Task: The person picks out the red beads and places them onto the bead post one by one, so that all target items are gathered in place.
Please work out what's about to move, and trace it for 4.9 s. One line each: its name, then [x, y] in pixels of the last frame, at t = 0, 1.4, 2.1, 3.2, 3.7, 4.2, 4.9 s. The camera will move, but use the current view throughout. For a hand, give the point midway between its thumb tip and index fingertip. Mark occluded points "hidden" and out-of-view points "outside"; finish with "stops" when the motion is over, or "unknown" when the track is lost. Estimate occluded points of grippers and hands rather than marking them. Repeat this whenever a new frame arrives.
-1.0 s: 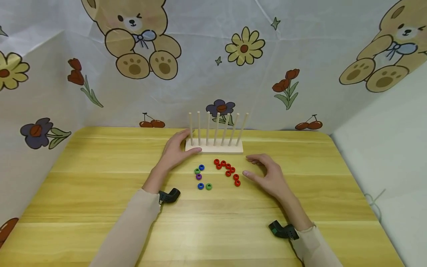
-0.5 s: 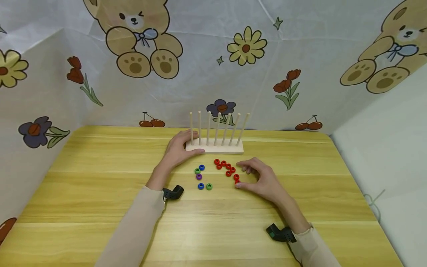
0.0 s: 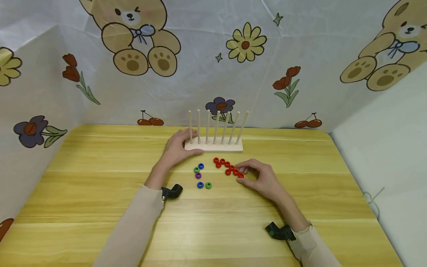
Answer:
red bead: [241, 176] [213, 110] [209, 112] [207, 144] stops
red bead: [216, 160] [216, 160] [216, 160] [216, 160] [216, 160] [215, 164] [213, 144]
right hand: [239, 175] [213, 110] [208, 112] [230, 141] [225, 156] [216, 165] [214, 145]

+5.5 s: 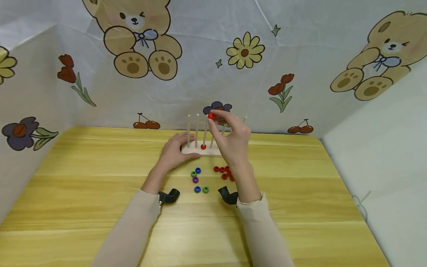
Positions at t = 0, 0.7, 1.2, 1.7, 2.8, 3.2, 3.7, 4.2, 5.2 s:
red bead: [211, 116] [206, 112] [206, 114] [203, 143] stops
red bead: [216, 169] [216, 169] [216, 169] [216, 169] [216, 169] [216, 169] [216, 169] [217, 174] [214, 159]
right hand: [212, 116] [209, 112] [209, 114] [207, 115] [220, 131] [228, 149] [222, 167] [218, 175] [216, 160]

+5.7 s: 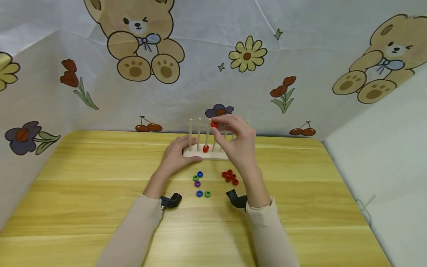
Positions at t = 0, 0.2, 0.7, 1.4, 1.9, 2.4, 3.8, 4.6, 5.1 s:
red bead: [214, 124] [212, 116] [211, 119] [206, 144] stops
red bead: [225, 174] [225, 174] [225, 174] [225, 174] [225, 174] [225, 174] [225, 174] [223, 168] [198, 165]
right hand: [215, 125] [213, 117] [210, 118] [214, 118] [228, 127] [237, 152] [226, 173] [224, 170] [224, 151]

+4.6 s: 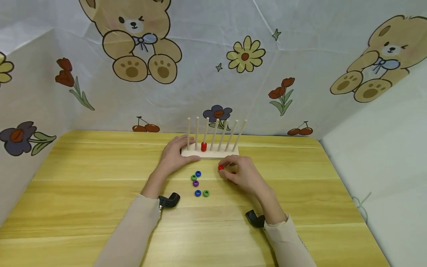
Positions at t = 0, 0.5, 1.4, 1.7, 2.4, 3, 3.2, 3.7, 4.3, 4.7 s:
red bead: [221, 168] [196, 165] [212, 175] [218, 178] [215, 125] [209, 118] [208, 121] [204, 141] stops
right hand: [222, 170] [221, 152] [211, 180] [216, 182] [213, 125] [207, 117] [206, 119] [221, 123] [233, 155] [228, 172]

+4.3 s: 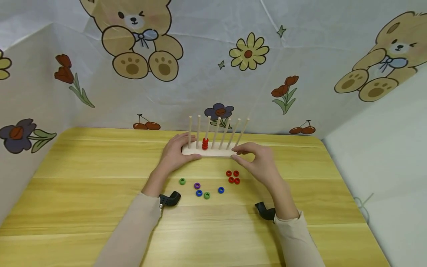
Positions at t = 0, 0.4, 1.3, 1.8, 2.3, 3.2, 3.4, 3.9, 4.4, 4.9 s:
red bead: [229, 174] [229, 169] [228, 161] [222, 142] [211, 114] [206, 138] stops
right hand: [235, 154] [229, 171] [227, 164] [221, 142] [210, 113] [208, 116] [213, 118] [232, 134] [245, 154] [241, 167]

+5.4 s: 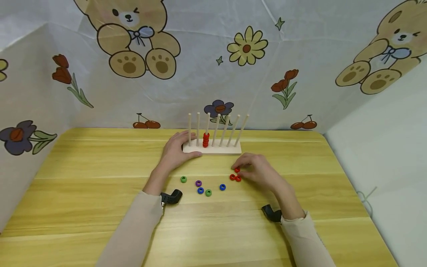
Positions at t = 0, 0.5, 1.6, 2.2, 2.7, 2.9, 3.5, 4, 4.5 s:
red bead: [237, 170] [238, 158] [211, 107] [209, 114] [207, 132] stops
right hand: [238, 172] [239, 160] [212, 106] [208, 113] [213, 113] [220, 118] [233, 158] [236, 173] [235, 174]

